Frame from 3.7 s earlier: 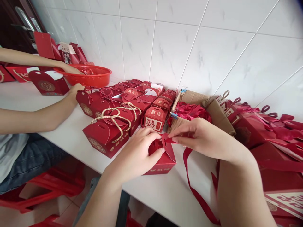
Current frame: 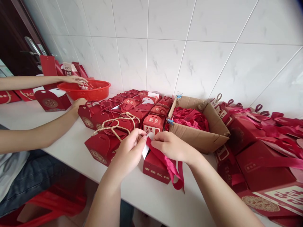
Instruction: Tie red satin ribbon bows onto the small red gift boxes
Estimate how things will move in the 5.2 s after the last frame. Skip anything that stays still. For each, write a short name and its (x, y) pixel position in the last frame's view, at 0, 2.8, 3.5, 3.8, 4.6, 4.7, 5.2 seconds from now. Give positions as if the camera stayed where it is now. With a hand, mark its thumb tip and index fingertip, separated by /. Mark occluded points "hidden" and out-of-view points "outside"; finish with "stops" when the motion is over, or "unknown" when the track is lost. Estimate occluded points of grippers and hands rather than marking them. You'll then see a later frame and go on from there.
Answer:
small red gift box with gold lettering: (158, 164) (158, 158) (185, 153) (186, 150) (189, 156) (189, 157) (191, 153)
red satin ribbon: (169, 164) (161, 144) (195, 134) (201, 127) (202, 138) (202, 138) (200, 135)
left hand: (147, 136)/(147, 139) (67, 96)/(69, 97) (185, 46)/(187, 54) (200, 49)/(194, 65) (193, 74)/(202, 65) (190, 74)/(199, 62) (187, 69)/(190, 61)
right hand: (155, 144)/(161, 149) (225, 116)/(220, 115) (235, 96)/(233, 98) (240, 92)/(234, 95) (247, 94)/(251, 89) (249, 95)/(255, 89) (255, 88)/(255, 89)

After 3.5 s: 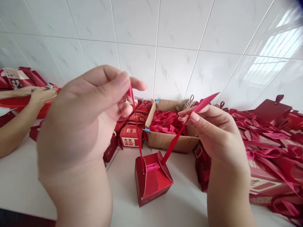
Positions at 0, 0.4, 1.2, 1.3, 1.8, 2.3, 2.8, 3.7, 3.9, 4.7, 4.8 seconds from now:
small red gift box with gold lettering: (153, 179) (153, 176) (156, 179) (156, 181) (157, 178) (159, 171) stops
red satin ribbon: (152, 166) (153, 165) (158, 171) (157, 172) (158, 165) (160, 159) (158, 158) (163, 158) (182, 115) (175, 118) (174, 118)
left hand: (130, 78)/(132, 89) (142, 85)/(142, 99) (148, 101)/(150, 96) (145, 102)/(146, 95) (143, 95)/(141, 91) (146, 99)/(145, 93) (142, 97)/(146, 93) (156, 103)/(143, 96) (179, 117)/(164, 89) (174, 117)/(167, 116) (175, 120)/(171, 112)
right hand: (191, 115)/(190, 117) (192, 115)/(188, 116) (198, 115)/(199, 112) (199, 116)/(201, 114) (202, 110)/(202, 112) (198, 106)/(197, 109) (196, 106)/(191, 111) (201, 106)/(196, 108) (185, 114)/(181, 113) (181, 111)/(176, 118) (182, 110)/(175, 116)

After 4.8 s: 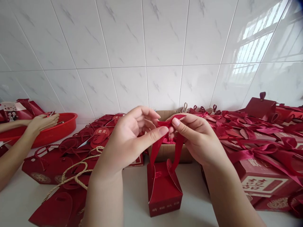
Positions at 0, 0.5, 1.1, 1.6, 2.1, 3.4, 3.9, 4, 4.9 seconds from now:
small red gift box with gold lettering: (164, 190) (164, 190) (164, 190) (164, 190) (164, 190) (154, 210) (155, 205) (155, 205) (158, 208)
red satin ribbon: (168, 128) (164, 135) (164, 135) (161, 137) (163, 167) (152, 198) (154, 191) (155, 192) (152, 190)
left hand: (168, 130)/(164, 124) (162, 129)/(158, 140) (161, 132)/(163, 142) (145, 142)/(147, 137) (109, 167)/(109, 164) (68, 199)/(50, 223) (147, 197)/(143, 192) (147, 198)/(144, 191) (146, 201)/(149, 184)
right hand: (173, 120)/(169, 126) (171, 140)/(169, 144) (170, 135)/(163, 135) (185, 127)/(186, 134) (218, 157)/(216, 161) (226, 172)/(220, 175) (164, 179)/(169, 186) (163, 180)/(169, 187) (160, 214)/(150, 187)

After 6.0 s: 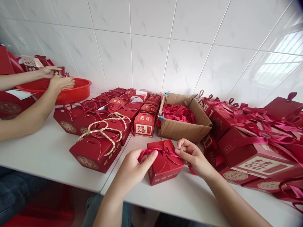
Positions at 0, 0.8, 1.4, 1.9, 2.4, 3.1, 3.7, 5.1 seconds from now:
small red gift box with gold lettering: (164, 163) (165, 163) (165, 165) (172, 174) stops
red satin ribbon: (164, 152) (165, 155) (165, 155) (172, 151) (175, 147) (167, 149) (161, 154) (163, 151)
left hand: (158, 152)/(151, 164) (153, 153)/(144, 166) (149, 154)/(143, 158) (152, 144)/(153, 143) (174, 141)/(172, 143) (154, 151)/(146, 153) (166, 156)/(160, 168) (159, 154)/(157, 157)
right hand: (176, 149)/(180, 150) (180, 149)/(183, 149) (179, 153)/(187, 165) (187, 147)/(184, 155) (182, 149)/(179, 151) (173, 149)/(170, 155) (167, 158)/(159, 159) (167, 159)/(160, 152)

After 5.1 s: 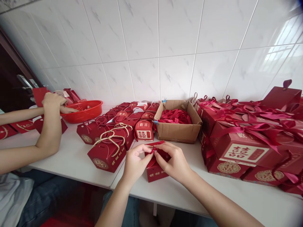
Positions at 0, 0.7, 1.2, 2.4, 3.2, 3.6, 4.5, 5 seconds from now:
red satin ribbon: (154, 148) (157, 149) (158, 151) (160, 148) (165, 155) (163, 153) (163, 157) (163, 159)
left hand: (152, 152)/(151, 154) (153, 148)/(152, 150) (154, 151)/(154, 153) (157, 150)/(157, 151) (156, 151)/(158, 154) (155, 152)/(157, 154) (153, 148)/(153, 151) (157, 151)/(155, 155)
right hand: (157, 154)/(151, 149) (159, 149)/(158, 153) (160, 150)/(160, 156) (159, 146)/(158, 155) (162, 145)/(161, 143) (166, 143)/(157, 150) (172, 149)/(158, 160) (173, 149)/(158, 161)

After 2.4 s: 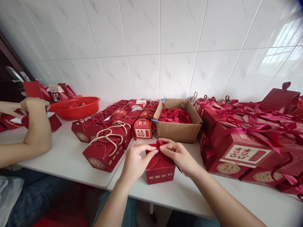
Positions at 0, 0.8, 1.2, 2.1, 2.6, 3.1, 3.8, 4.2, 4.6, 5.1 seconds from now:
red satin ribbon: (159, 148) (164, 155) (162, 153) (163, 158) (163, 159) (163, 160) (162, 152) (161, 151) (162, 152) (160, 149)
left hand: (156, 150)/(156, 151) (155, 151)/(157, 154) (154, 152)/(156, 154) (152, 148)/(152, 151) (156, 151)/(154, 155) (157, 149)/(151, 153) (157, 150)/(149, 154) stops
right hand: (159, 146)/(157, 155) (162, 145)/(160, 142) (166, 143)/(157, 150) (171, 149)/(157, 161) (173, 149)/(157, 161) (170, 151)/(158, 162) (166, 144)/(161, 147) (161, 142)/(158, 137) (165, 147)/(167, 148) (161, 141)/(160, 143)

